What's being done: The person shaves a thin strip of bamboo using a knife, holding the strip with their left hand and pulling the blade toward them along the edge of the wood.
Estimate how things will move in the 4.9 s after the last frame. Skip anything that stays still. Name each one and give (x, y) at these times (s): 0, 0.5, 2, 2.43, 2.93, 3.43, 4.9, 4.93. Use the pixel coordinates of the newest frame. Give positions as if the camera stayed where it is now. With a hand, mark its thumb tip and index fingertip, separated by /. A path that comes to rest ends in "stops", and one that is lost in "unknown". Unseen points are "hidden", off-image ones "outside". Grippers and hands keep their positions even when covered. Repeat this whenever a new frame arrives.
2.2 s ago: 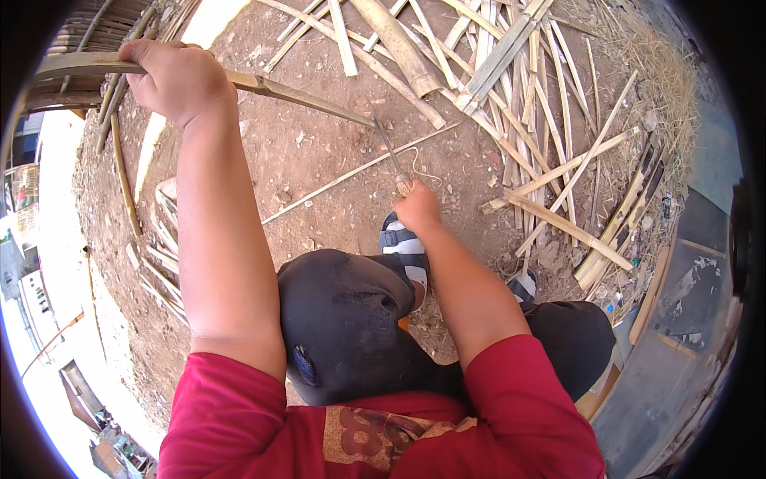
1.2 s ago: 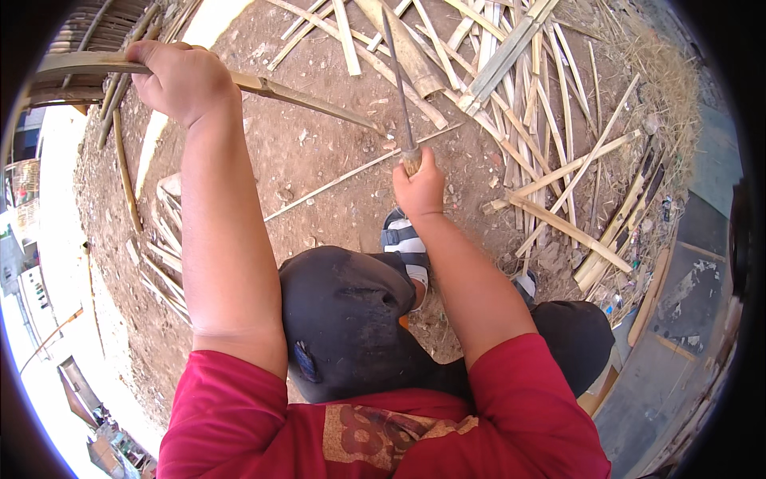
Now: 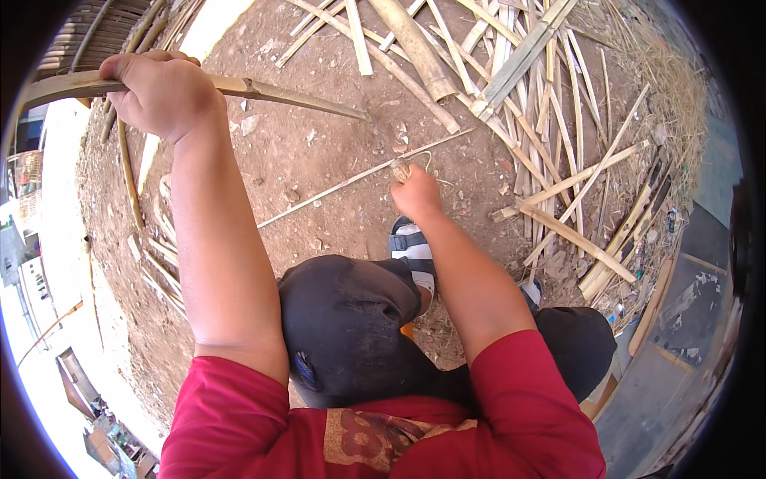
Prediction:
machete with wooden handle: (389, 152) (383, 146) (704, 303) (701, 295) hidden (719, 296) (713, 303) (711, 303)
long bamboo strip with pointed tip: (227, 85) (221, 90) (243, 145) (307, 125) (411, 63) (313, 121) (167, 136) (155, 175)
left hand: (117, 65)/(119, 64) (110, 78)/(123, 75) (94, 215)/(138, 164) (181, 190)/(211, 159) (148, 186)/(209, 115) (172, 221)/(196, 185) unknown
right hand: (397, 182)/(408, 172) (397, 194)/(406, 184) (671, 322)/(674, 318) (670, 311)/(672, 309) (681, 328)/(692, 303) (681, 312)/(684, 309) stops

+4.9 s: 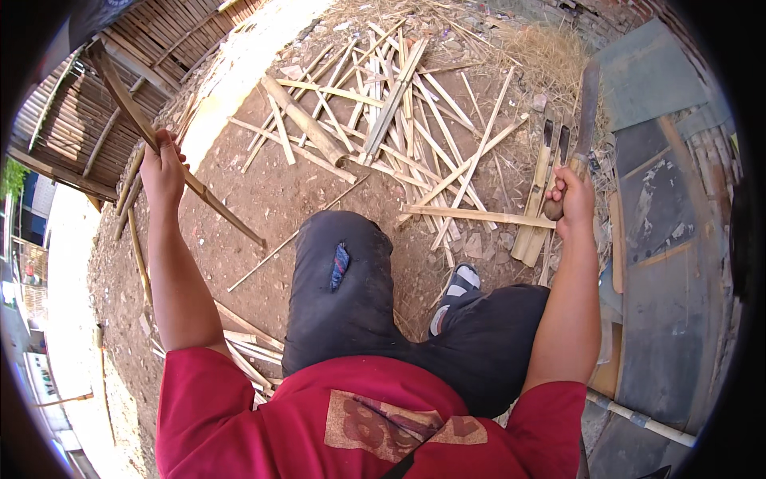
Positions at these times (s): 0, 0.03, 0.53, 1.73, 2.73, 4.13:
machete with wooden handle: (584, 134) (583, 137) (582, 138) (587, 157) (587, 177) (450, 100)
long bamboo strip with pointed tip: (186, 176) (177, 196) (243, 318) (230, 272) stops
gray-green bamboo strip with node: (389, 102) (389, 102) (389, 102) (389, 97) (389, 98) (399, 83)
flat gray bamboo strip: (396, 104) (396, 104) (396, 104) (395, 102) (397, 104) (402, 88)
left hand: (162, 135)/(170, 142) (165, 143)/(166, 149) (243, 227)/(220, 219) (369, 166)/(360, 155) (375, 171)/(370, 167) (378, 126)/(387, 132)
right hand: (558, 166)/(561, 170) (558, 166)/(561, 170) (557, 163)/(560, 170) (564, 204)/(570, 203) (565, 225)/(572, 223) (434, 141)/(441, 146)

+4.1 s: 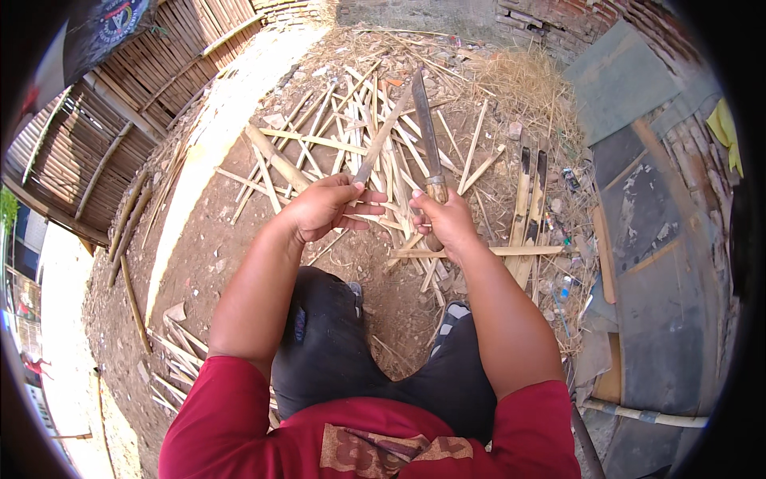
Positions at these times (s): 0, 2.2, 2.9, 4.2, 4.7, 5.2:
machete with wooden handle: (430, 150) (408, 142) (394, 201) (420, 192) (528, 270) (503, 316)
gray-green bamboo strip with node: (381, 138) (312, 79) (267, 162) (318, 169) (456, 187) (509, 213)
flat gray bamboo strip: (384, 140) (401, 204) (487, 256) stops
left hand: (363, 183)/(372, 187) (246, 34)/(287, 42) (255, 147)/(279, 154) (238, 149)/(280, 149) (419, 131)/(445, 155) (489, 161)/(500, 179)
right hand: (417, 192)/(424, 195) (432, 236)/(434, 218) (423, 241)/(435, 234) (437, 224)/(447, 226) (526, 313)/(530, 316) (503, 353)/(507, 356)

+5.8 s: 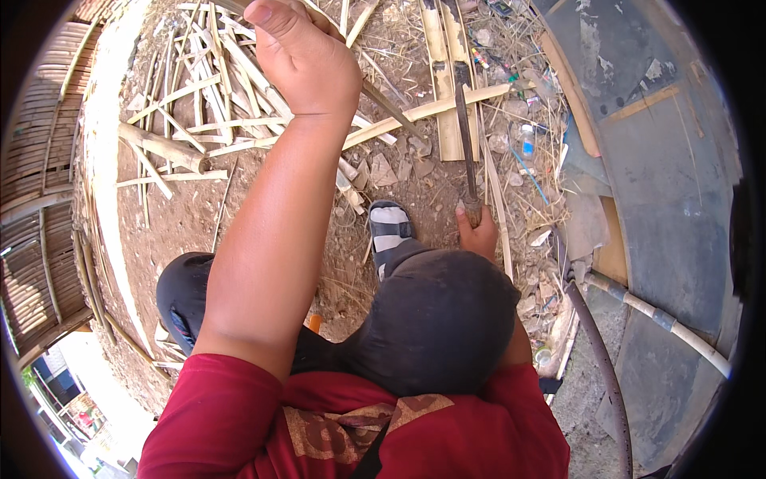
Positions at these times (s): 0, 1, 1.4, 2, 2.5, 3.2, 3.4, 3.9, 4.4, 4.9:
machete with wooden handle: (467, 144) (458, 146) (445, 157) (459, 150) (452, 159) (452, 123) (453, 150) (439, 161) (440, 159) (452, 178)
gray-green bamboo strip with node: (347, 66) (353, 87) (360, 89) (350, 93) (349, 91) (347, 88) (346, 92) (353, 94) (353, 94) (361, 113)
flat tan bamboo slat: (425, 111) (425, 111) (425, 111) (425, 111) (425, 111) (383, 41) (382, 54) stops
left hand: (231, 17)/(301, 36) (222, 30)/(292, 47) (235, 28)/(298, 49) (222, 42)/(285, 55) (220, 42)/(283, 56) (224, 43)/(288, 59) (222, 41)/(283, 59) (232, 47)/(292, 64) (245, 55)/(299, 69) (276, 84)/(318, 89)
right hand: (457, 213)/(468, 212) (445, 207)/(454, 203) (442, 210)/(452, 206) (446, 212)/(447, 211) (452, 213)/(454, 212) (451, 178)/(459, 175) (449, 204)/(458, 197) (442, 212)/(453, 204) (444, 211)/(451, 202) (449, 217)/(459, 209)

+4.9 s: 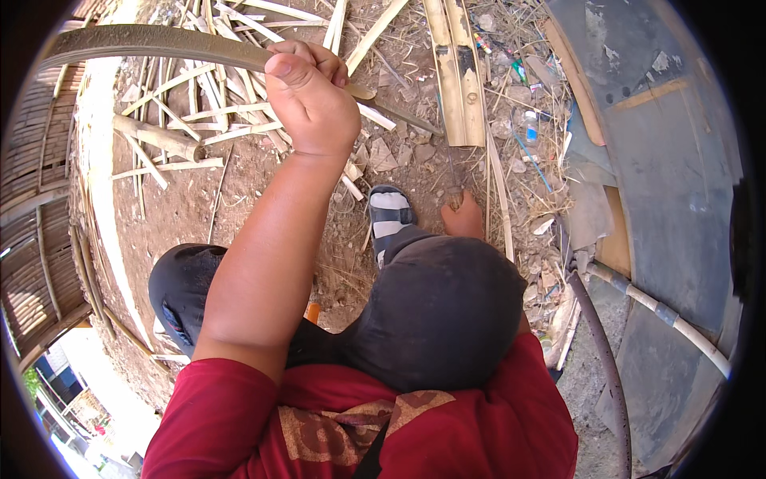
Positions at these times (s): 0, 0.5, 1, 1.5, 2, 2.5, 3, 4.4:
machete with wooden handle: (452, 162) (440, 144) (421, 174) (422, 172) (418, 167) (433, 149) (470, 137) (448, 129)
gray-green bamboo strip with node: (357, 90) (352, 78) (363, 86) (356, 89) (312, 88) (310, 95) (338, 79) (361, 87)
left hand: (264, 60)/(310, 68) (200, 17)/(284, 20) (253, 17)/(311, 24) (229, 24)/(292, 36) (186, 65)/(250, 61) (186, 74)/(248, 68) (180, 50)/(260, 29) (209, 62)/(285, 39)
right hand: (449, 202)/(459, 194) (448, 205)/(453, 193) (428, 213)/(438, 201) (427, 211)/(435, 199) (428, 201)/(436, 187) (434, 204)/(433, 203) (460, 204)/(463, 198) (444, 196)/(450, 184)

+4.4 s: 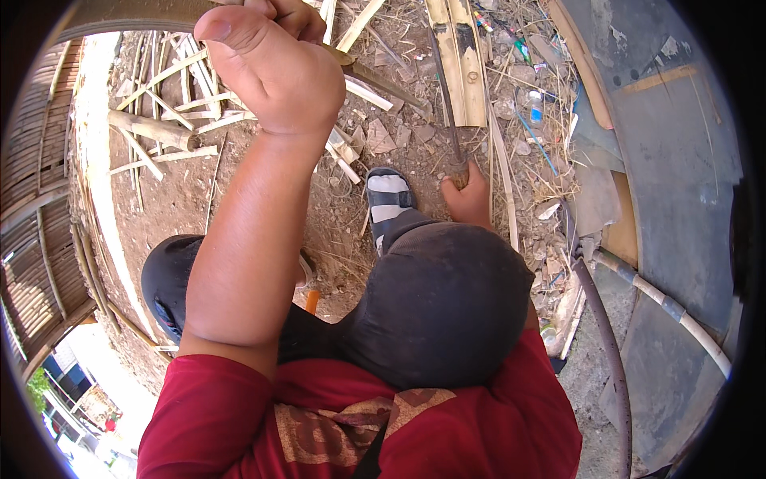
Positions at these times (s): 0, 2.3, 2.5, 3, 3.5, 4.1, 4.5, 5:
machete with wooden handle: (449, 110) (442, 142) (461, 118) (517, 105) hidden hidden outside outside
gray-green bamboo strip with node: (342, 60) (335, 59) (330, 62) (98, 96) hidden (84, 149) (105, 143) hidden
left hand: (167, 46)/(260, 16) (206, 32)/(274, 18) (195, 38)/(267, 22) unknown
right hand: (445, 180)/(452, 168) (443, 187)/(451, 178) (454, 182)/(458, 175) (501, 188)/(507, 177) (236, 160)/(277, 94) (187, 54)/(224, 24) (184, 100)/(202, 72) (251, 85)/(301, 42)

